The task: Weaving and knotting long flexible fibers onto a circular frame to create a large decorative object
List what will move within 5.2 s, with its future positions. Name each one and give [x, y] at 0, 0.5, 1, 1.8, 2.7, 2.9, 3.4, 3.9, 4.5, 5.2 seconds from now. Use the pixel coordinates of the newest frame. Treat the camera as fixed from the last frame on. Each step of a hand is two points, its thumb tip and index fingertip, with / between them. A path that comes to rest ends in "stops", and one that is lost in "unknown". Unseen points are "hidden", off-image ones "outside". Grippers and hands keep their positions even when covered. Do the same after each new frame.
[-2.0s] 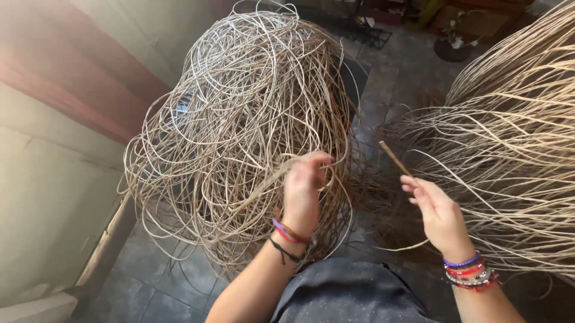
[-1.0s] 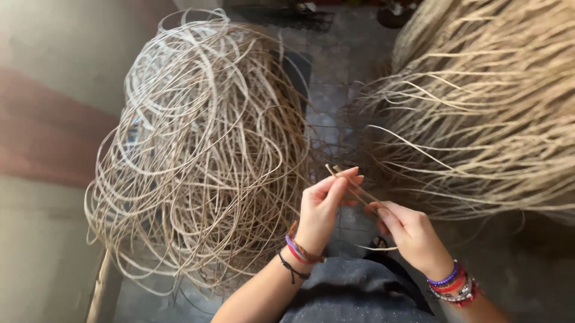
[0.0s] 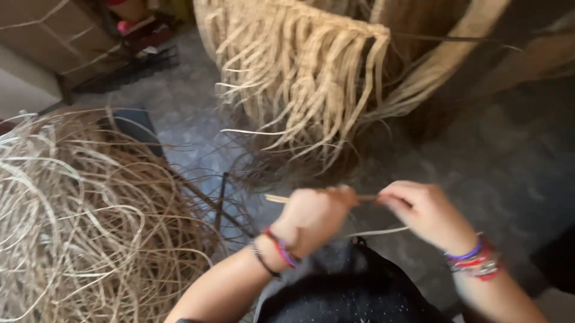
long tan fiber strand: [367, 198] [419, 206] [411, 174] [411, 155] [417, 120] [411, 114] [423, 105] [412, 37] [459, 83] [465, 104]
left hand: [343, 203]/[344, 201] [401, 230]/[400, 162] [355, 191]/[343, 180] [412, 171]/[411, 144] [392, 117]/[389, 120] [380, 110]/[378, 113] [398, 115]/[397, 105] [434, 90]/[428, 52] [485, 123]/[465, 128] [455, 42]/[459, 56]
right hand: [384, 198]/[378, 202] [442, 204]/[434, 206] [485, 181]/[477, 189] [414, 163]/[407, 163] [452, 124]/[448, 134] [454, 119]/[445, 127] [460, 102]/[455, 100] [466, 36]/[460, 36] [464, 115]/[439, 102] [462, 95]/[455, 94]

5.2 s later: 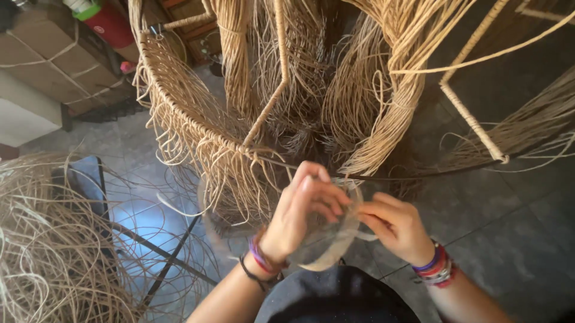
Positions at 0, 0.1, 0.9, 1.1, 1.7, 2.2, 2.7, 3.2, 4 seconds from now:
long tan fiber strand: [346, 231] [386, 235] [335, 188] [359, 202] [346, 198] [340, 204] [343, 204] [338, 207] [320, 194]
left hand: [315, 180]/[337, 184] [322, 209]/[346, 204] [292, 216]/[283, 214] [334, 198]/[345, 181] [289, 186]/[300, 167] [311, 204]/[327, 174] [310, 205]/[331, 187] [308, 206]/[320, 189] [295, 151]/[313, 157]
right hand: [359, 212]/[353, 209] [358, 215]/[352, 214] [369, 209]/[362, 216] [368, 206]/[364, 219] [359, 212]/[347, 219] [348, 223]/[339, 220] [350, 224]/[339, 220] [350, 223]/[335, 221] [341, 211]/[338, 209]

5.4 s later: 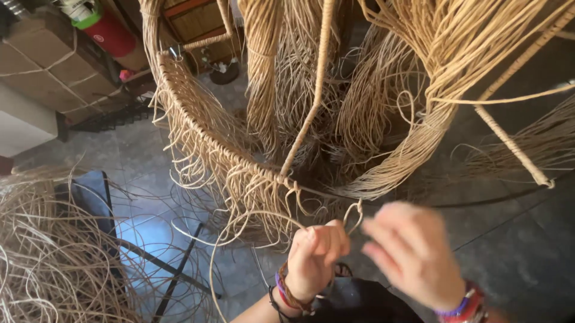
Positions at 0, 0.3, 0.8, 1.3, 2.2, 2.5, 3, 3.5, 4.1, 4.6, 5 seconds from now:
long tan fiber strand: [349, 223] [341, 233] [268, 198] [279, 217] hidden hidden hidden hidden hidden hidden hidden
long tan fiber strand: hidden hidden hidden hidden hidden hidden outside outside outside [69, 310] [113, 282]
left hand: [315, 231]/[318, 261] [315, 246]/[315, 273] [296, 208]/[291, 213] [247, 265]/[267, 247] outside outside [24, 318]/[23, 309] outside outside outside/[96, 298] [170, 295]/[186, 304]
right hand: [361, 245]/[364, 226] [371, 195]/[381, 205] [381, 185]/[389, 194] [308, 258]/[294, 239] outside outside [42, 296]/[30, 288] [33, 290]/[45, 301] outside [142, 298]/[158, 313] [156, 274]/[150, 276]

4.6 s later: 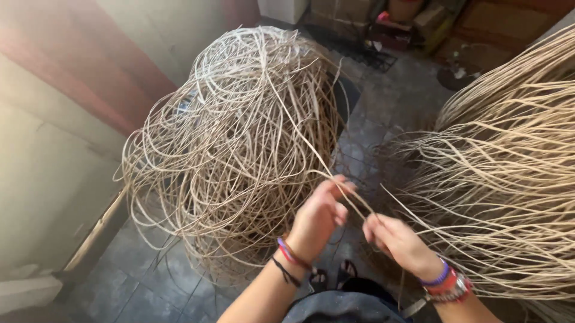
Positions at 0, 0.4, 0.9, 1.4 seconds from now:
long tan fiber strand: [332, 178] [373, 190] [360, 211] [344, 210]
left hand: [336, 206]/[347, 185] [399, 240]/[403, 259] [325, 179]/[332, 189] [324, 206]/[340, 198]
right hand: [372, 218]/[369, 238] [404, 216]/[383, 207] [409, 230]/[395, 235] [353, 228]/[349, 241]

